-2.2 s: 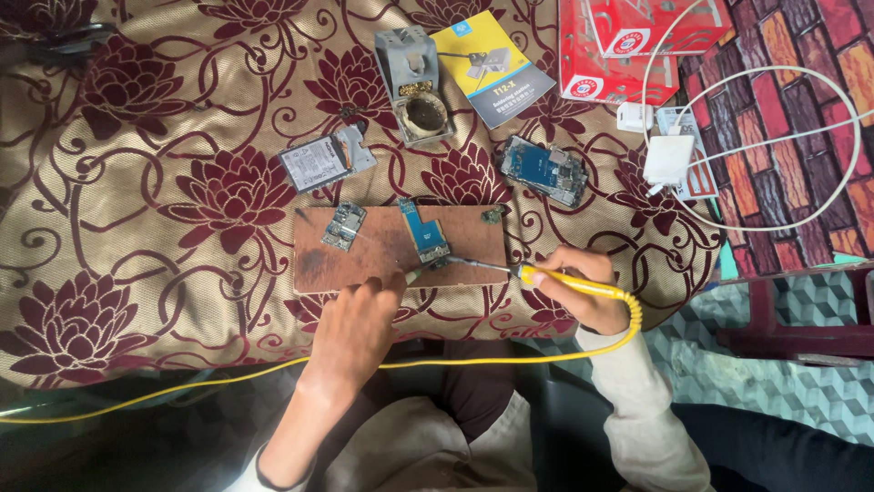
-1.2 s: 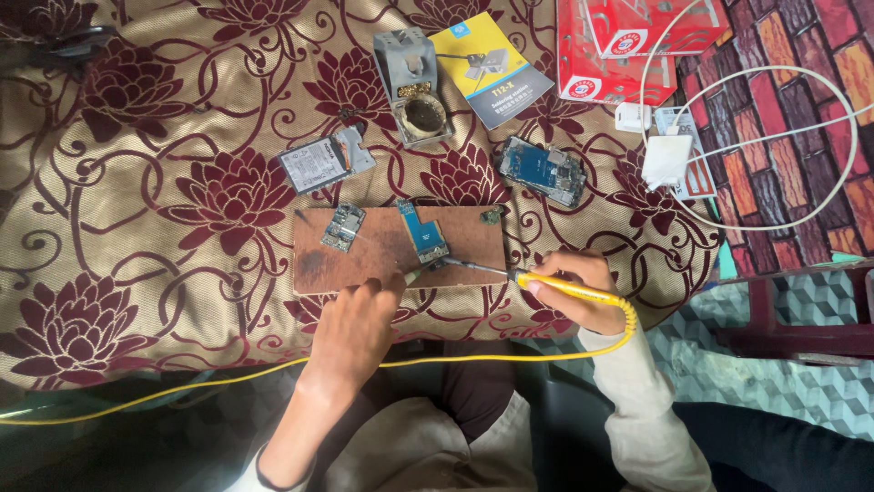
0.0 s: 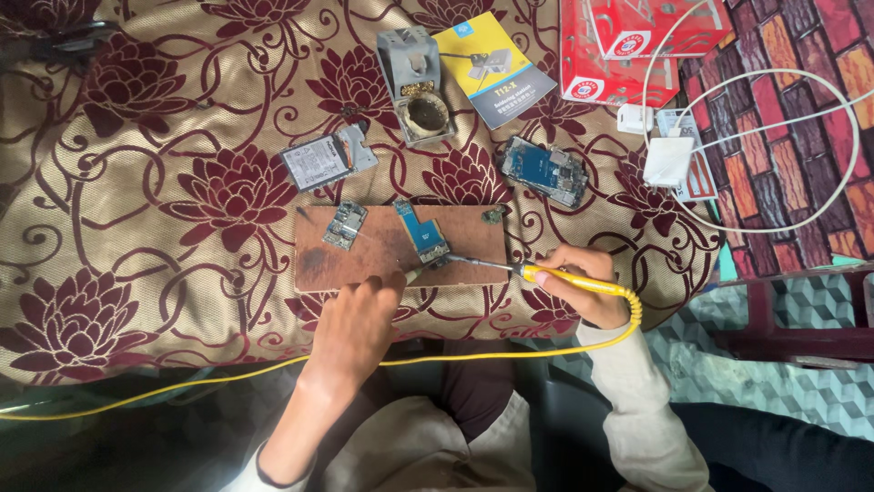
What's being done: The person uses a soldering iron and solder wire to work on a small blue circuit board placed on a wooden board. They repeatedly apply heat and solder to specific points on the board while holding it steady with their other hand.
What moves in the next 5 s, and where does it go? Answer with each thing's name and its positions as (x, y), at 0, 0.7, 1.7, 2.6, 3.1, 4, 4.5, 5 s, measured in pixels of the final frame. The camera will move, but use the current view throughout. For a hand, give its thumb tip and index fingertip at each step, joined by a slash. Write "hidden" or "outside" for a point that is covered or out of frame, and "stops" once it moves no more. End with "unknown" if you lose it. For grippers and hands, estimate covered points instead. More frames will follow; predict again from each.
yellow soldering iron: (537, 273) (535, 274) (529, 282) (502, 269) (500, 270) (499, 266) (521, 278) (523, 286)
left hand: (383, 312)/(396, 284) (369, 309)/(389, 282) (376, 308)/(395, 279) (377, 308)/(395, 280) (379, 310)/(395, 280) (369, 308)/(389, 282) (368, 306)/(388, 284) (368, 309)/(377, 304)
right hand: (541, 276)/(542, 276) (539, 278)/(540, 278) (535, 287)/(537, 286) (495, 277)/(514, 275) (495, 277)/(513, 275) (493, 274)/(513, 272) (519, 283)/(528, 289) (526, 291)/(531, 289)

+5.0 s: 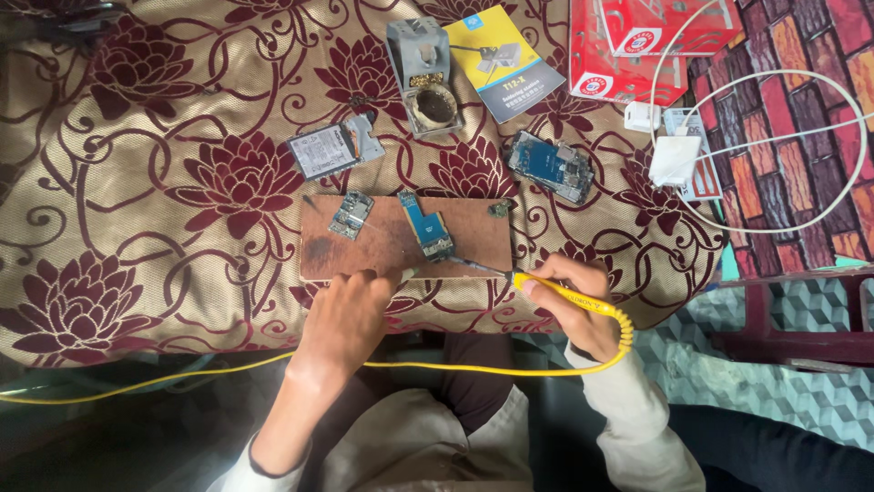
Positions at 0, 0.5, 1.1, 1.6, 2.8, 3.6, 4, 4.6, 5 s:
left hand: (370, 302)/(379, 297) (381, 302)/(394, 279) (365, 300)/(373, 290) (349, 298)/(385, 251) (365, 288)/(385, 259) (367, 288)/(388, 259) (366, 290)/(383, 260) (360, 285)/(360, 287) (347, 290)/(380, 263)
right hand: (531, 288)/(536, 285) (540, 276)/(544, 278) (546, 274)/(549, 270) (542, 274)/(548, 278) stops

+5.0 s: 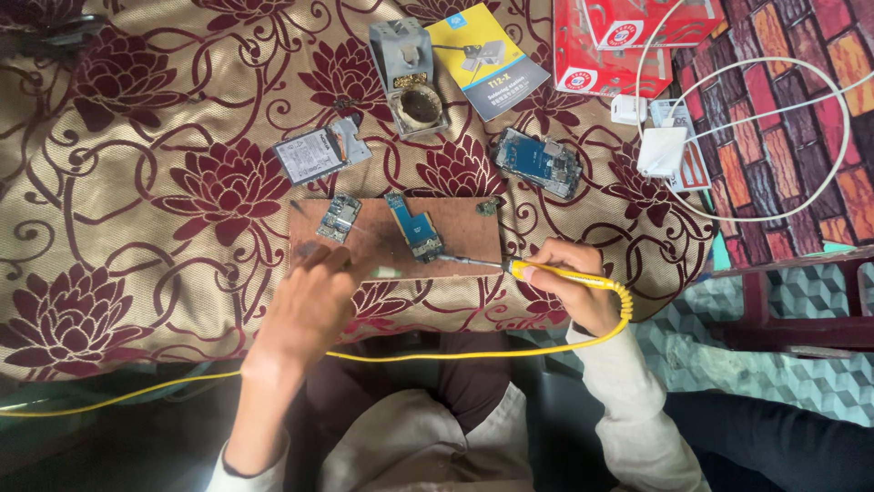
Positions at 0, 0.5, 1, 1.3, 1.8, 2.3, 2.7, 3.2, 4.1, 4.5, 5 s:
yellow soldering iron: (527, 271) (526, 269) (523, 269) (519, 270) (515, 267) (518, 276) (517, 274) (515, 271) (506, 264) (512, 270) (511, 276)
blue L-shaped circuit board: (417, 231) (417, 231) (406, 238) (407, 235) (409, 250) (410, 250) (411, 251) (411, 251) (424, 265) (419, 262) (413, 253)
small pale-handled screwdriver: (385, 272) (375, 253) (374, 260) (378, 264) (390, 278) (386, 263) (386, 263) (386, 262) (391, 267) (387, 263) (386, 257)
left hand: (336, 294)/(369, 266) (332, 278)/(354, 252) (331, 280)/(357, 251) (342, 293)/(350, 274) (351, 293)/(375, 272) (346, 289)/(359, 275) (349, 288)/(370, 259) (348, 288)/(355, 282) (356, 293)/(359, 288) (353, 287)/(368, 261) (350, 283)/(365, 260)
right hand: (530, 274)/(535, 275) (531, 272)/(535, 273) (528, 274)/(531, 275) (524, 273)/(527, 273) (516, 273)/(519, 268) (521, 282)/(528, 278) (519, 279)/(525, 275) (517, 279)/(525, 275) (503, 271)/(512, 274) (511, 278)/(519, 275) (510, 284)/(520, 282)

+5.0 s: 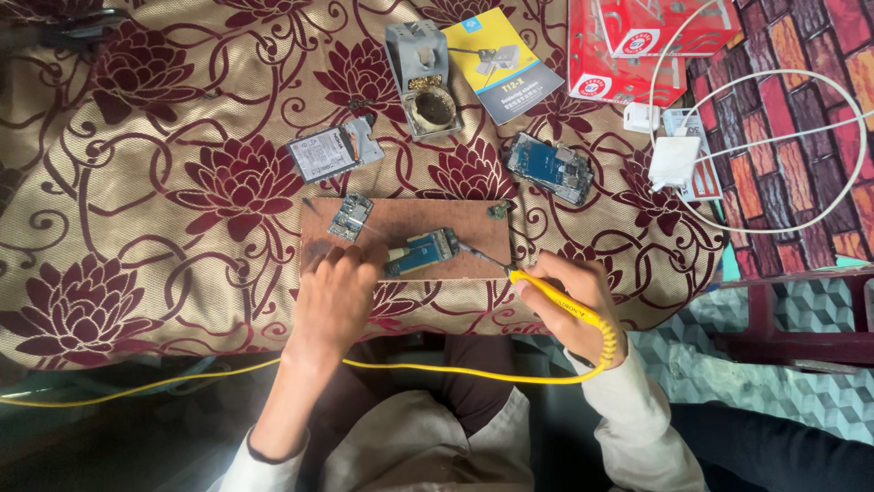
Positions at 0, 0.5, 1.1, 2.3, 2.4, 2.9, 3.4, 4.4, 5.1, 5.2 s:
yellow soldering iron: (522, 277) (514, 277) (499, 270) (536, 259) (535, 259) (533, 255) stops
blue L-shaped circuit board: (423, 251) (422, 248) (429, 243) (434, 244) (435, 245) (436, 252) stops
small pale-handled screwdriver: (396, 254) (398, 248) (402, 260) (427, 259) (428, 259) (428, 260) (427, 260) hidden (435, 258) (437, 260)
left hand: (360, 280)/(375, 257) (367, 275)/(381, 244) (371, 281)/(383, 258) (391, 285)/(409, 253) (391, 287)/(411, 252) (388, 285)/(411, 249) (393, 285)/(408, 248) (417, 273)/(419, 244) (405, 289)/(412, 250) (407, 289)/(412, 251)
right hand: (520, 286)/(531, 284) (511, 280)/(521, 277) (494, 280)/(507, 281) (534, 267)/(539, 266) (535, 264)/(539, 262) (538, 259)/(544, 262) (534, 265)/(539, 265) (530, 257)/(544, 265) (529, 263)/(537, 256) (529, 263)/(539, 246)

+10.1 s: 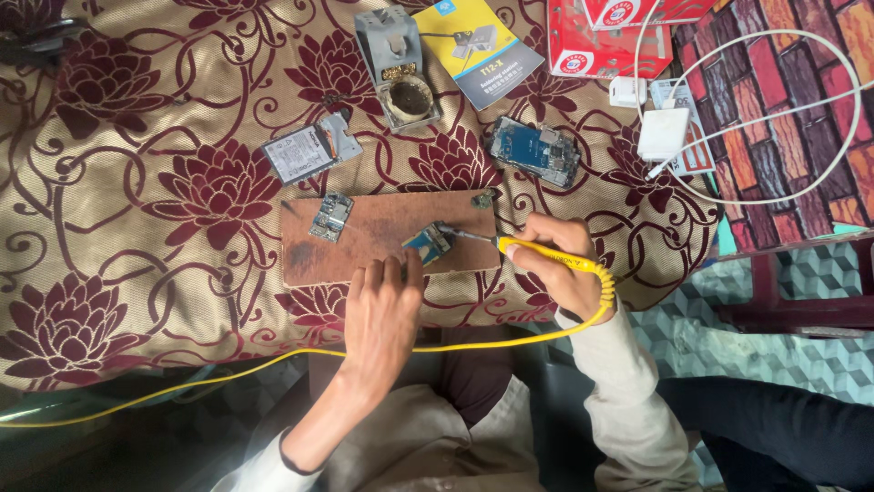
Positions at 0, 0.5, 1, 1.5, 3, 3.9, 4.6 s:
yellow soldering iron: (512, 246) (514, 245) (514, 247) (512, 246) (535, 244) (521, 264) (522, 267)
left hand: (396, 293)/(403, 247) (401, 293)/(406, 248) (397, 301)/(404, 251) (398, 285)/(407, 240) (397, 298)/(402, 249) (386, 291)/(396, 248) (409, 330)/(425, 284)
right hand: (515, 255)/(524, 245) (516, 254)/(524, 246) (516, 254)/(529, 257) (516, 254)/(527, 257) (545, 271)/(547, 261) (521, 277)/(522, 268) (522, 278)/(526, 272)

